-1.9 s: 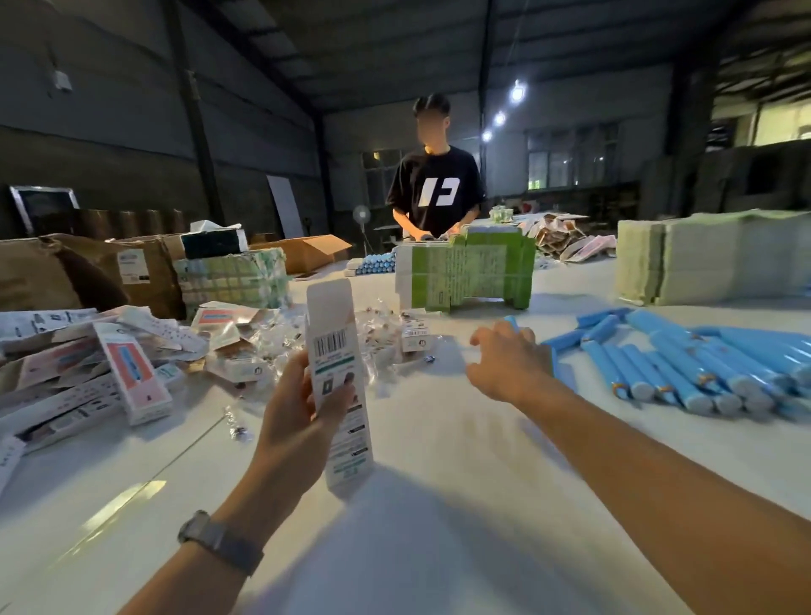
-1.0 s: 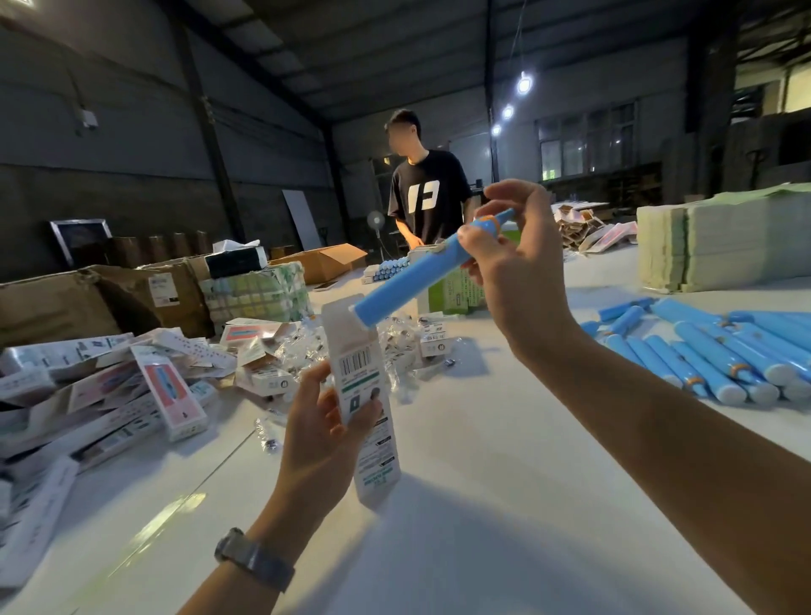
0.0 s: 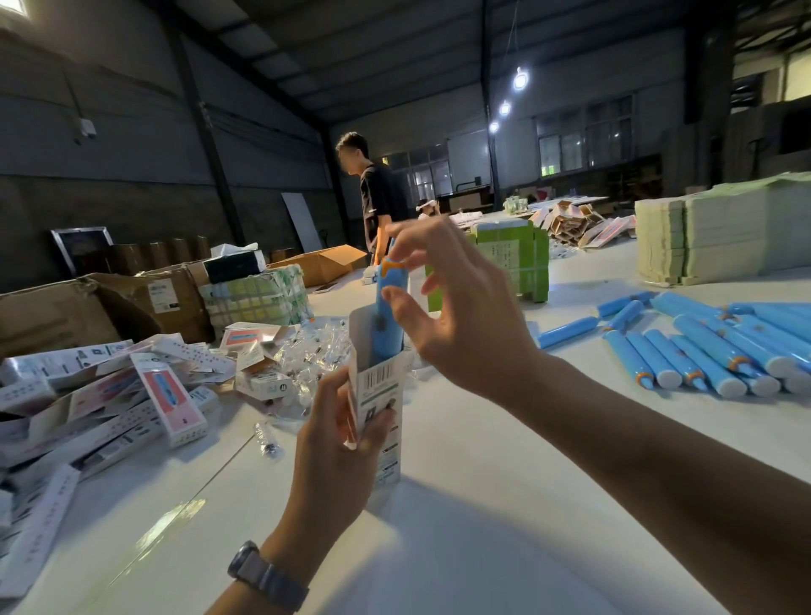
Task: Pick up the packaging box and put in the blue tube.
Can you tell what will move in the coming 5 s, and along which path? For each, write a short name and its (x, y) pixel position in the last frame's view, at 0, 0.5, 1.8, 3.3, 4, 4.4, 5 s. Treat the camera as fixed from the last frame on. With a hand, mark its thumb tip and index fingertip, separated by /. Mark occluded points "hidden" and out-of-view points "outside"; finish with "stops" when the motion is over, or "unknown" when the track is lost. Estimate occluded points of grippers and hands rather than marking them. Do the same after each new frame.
white and pink packaging box: (380, 406) (267, 402) (281, 383) (328, 410) (350, 411) (349, 411) (350, 423)
left hand: (383, 411)/(366, 380) (277, 388)/(248, 371) (298, 385)/(262, 368) (338, 393)/(291, 357) (358, 400)/(322, 351) (360, 402)/(324, 352) (358, 402)/(311, 347)
right hand: (385, 286)/(389, 256) (380, 349)/(365, 323) (262, 263)/(251, 275) (315, 354)/(310, 316) (350, 359)/(345, 326) (344, 358)/(350, 349) (347, 357)/(335, 346)

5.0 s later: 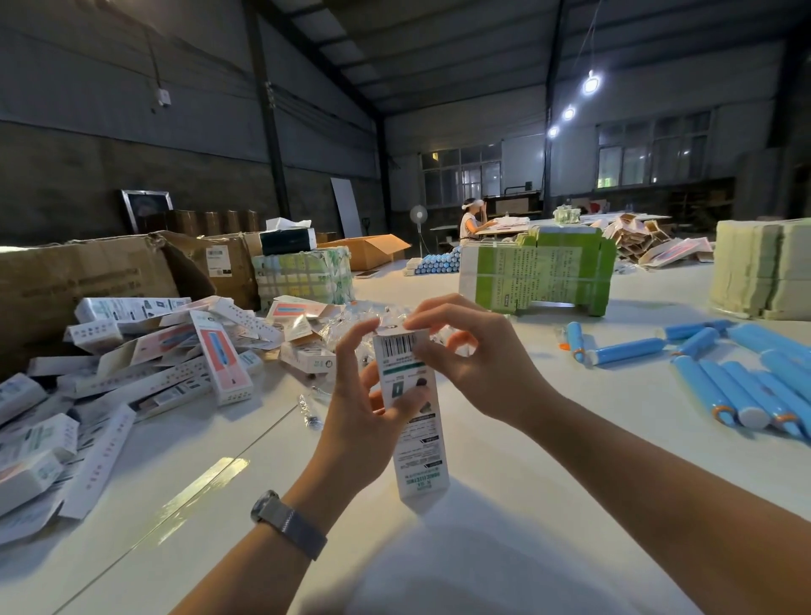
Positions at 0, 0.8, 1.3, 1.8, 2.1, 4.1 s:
right hand: (414, 341)/(404, 327) (397, 339)/(400, 337) (405, 327)/(409, 329) (410, 318)/(414, 331) (412, 328)/(410, 328) unknown

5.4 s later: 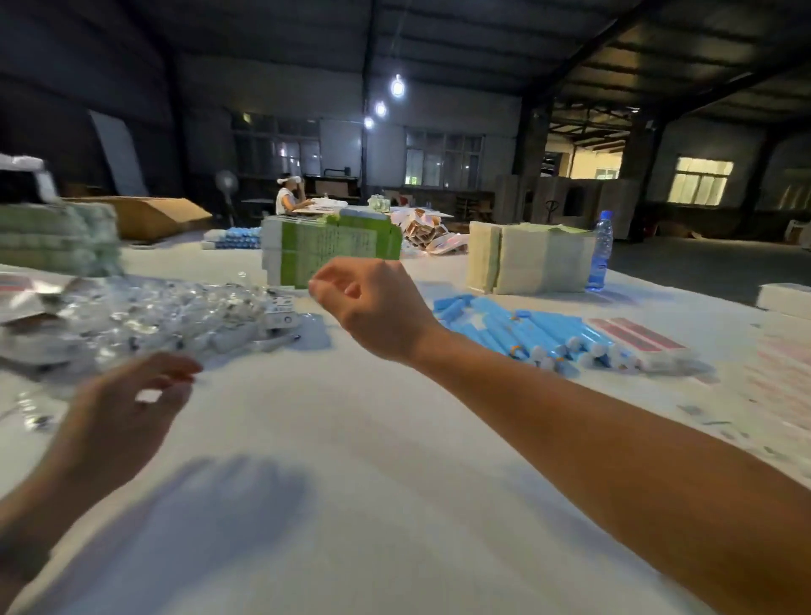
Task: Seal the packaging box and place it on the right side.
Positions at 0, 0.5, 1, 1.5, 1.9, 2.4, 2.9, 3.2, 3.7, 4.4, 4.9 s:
white and pink packaging box: outside outside outside (165, 304) (211, 346) (187, 337) (215, 349) (229, 348) stops
blue tube with orange ring: hidden hidden hidden hidden hidden (446, 338) (446, 338) (446, 338) (434, 347) (418, 358) (361, 292)

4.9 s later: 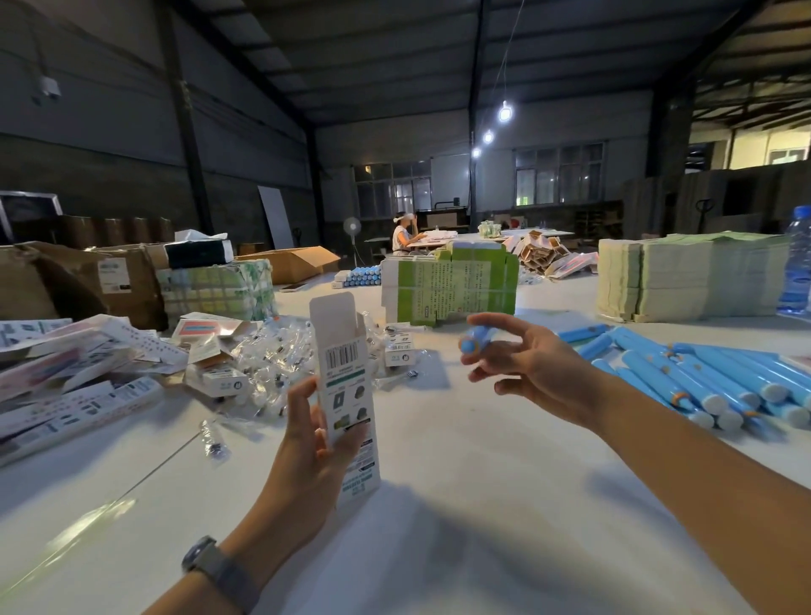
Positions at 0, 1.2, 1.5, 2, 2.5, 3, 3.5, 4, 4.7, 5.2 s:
white and pink packaging box: (346, 398) (343, 393) (339, 390) (341, 402) (334, 410) (329, 408) (238, 395) (239, 393) (285, 391) (286, 392)
blue tube with orange ring: (476, 340) (339, 301) (331, 330) hidden hidden hidden hidden hidden hidden hidden
left hand: (354, 432)/(333, 386) (346, 416)/(329, 380) (347, 416)/(327, 379) (357, 430)/(335, 389) (360, 432)/(294, 334) (347, 431)/(292, 337) (267, 405)/(196, 331) (266, 401)/(192, 334) (305, 414)/(248, 336) (304, 415)/(259, 348)
right hand: (478, 357)/(464, 326) (347, 297)/(371, 229) (349, 306)/(349, 301) (344, 352)/(344, 313) (336, 361)/(345, 314) (330, 359)/(349, 304) (301, 399)/(280, 378) (286, 390)/(287, 393) (316, 263)/(300, 265) (271, 343)/(280, 279)

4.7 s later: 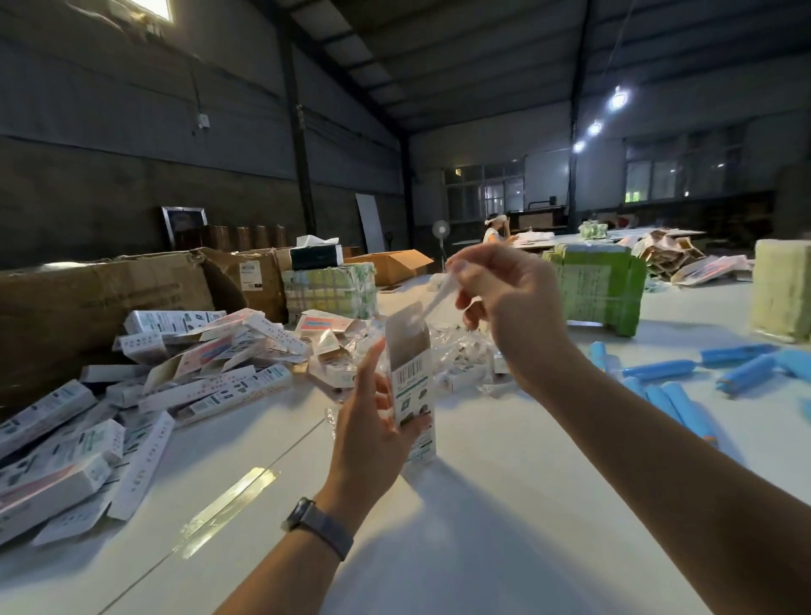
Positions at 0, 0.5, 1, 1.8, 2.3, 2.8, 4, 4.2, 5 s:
white and pink packaging box: (412, 391) (415, 392) (437, 403) (446, 410) (444, 421) (446, 426) stops
left hand: (426, 414)/(384, 337) (426, 415)/(392, 348) (454, 430)/(406, 344) (458, 411)/(427, 341) (422, 375)/(419, 337) (424, 378)/(417, 344) (436, 384)/(423, 335) (435, 384)/(423, 331) (425, 377)/(429, 351)
right hand: (455, 270)/(444, 271) (405, 345)/(415, 284) (438, 350)/(443, 314) (449, 355)/(453, 349) (446, 356)/(455, 343) (447, 360)/(438, 344) (445, 338)/(445, 343) (446, 338)/(445, 342) (451, 359)/(456, 346)

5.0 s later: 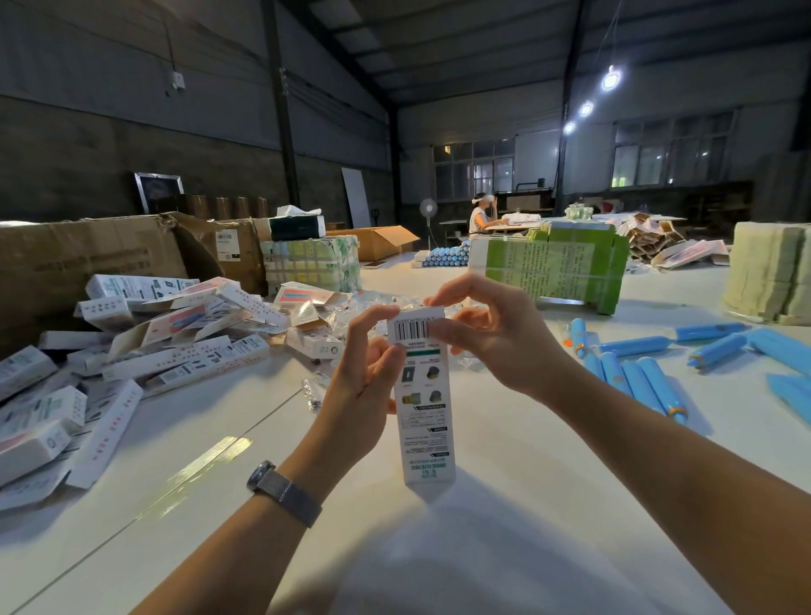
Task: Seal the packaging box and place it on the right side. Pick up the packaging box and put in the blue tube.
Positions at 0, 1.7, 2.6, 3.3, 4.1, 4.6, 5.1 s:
white and pink packaging box: hidden hidden hidden hidden (313, 344) (375, 369) (407, 385)

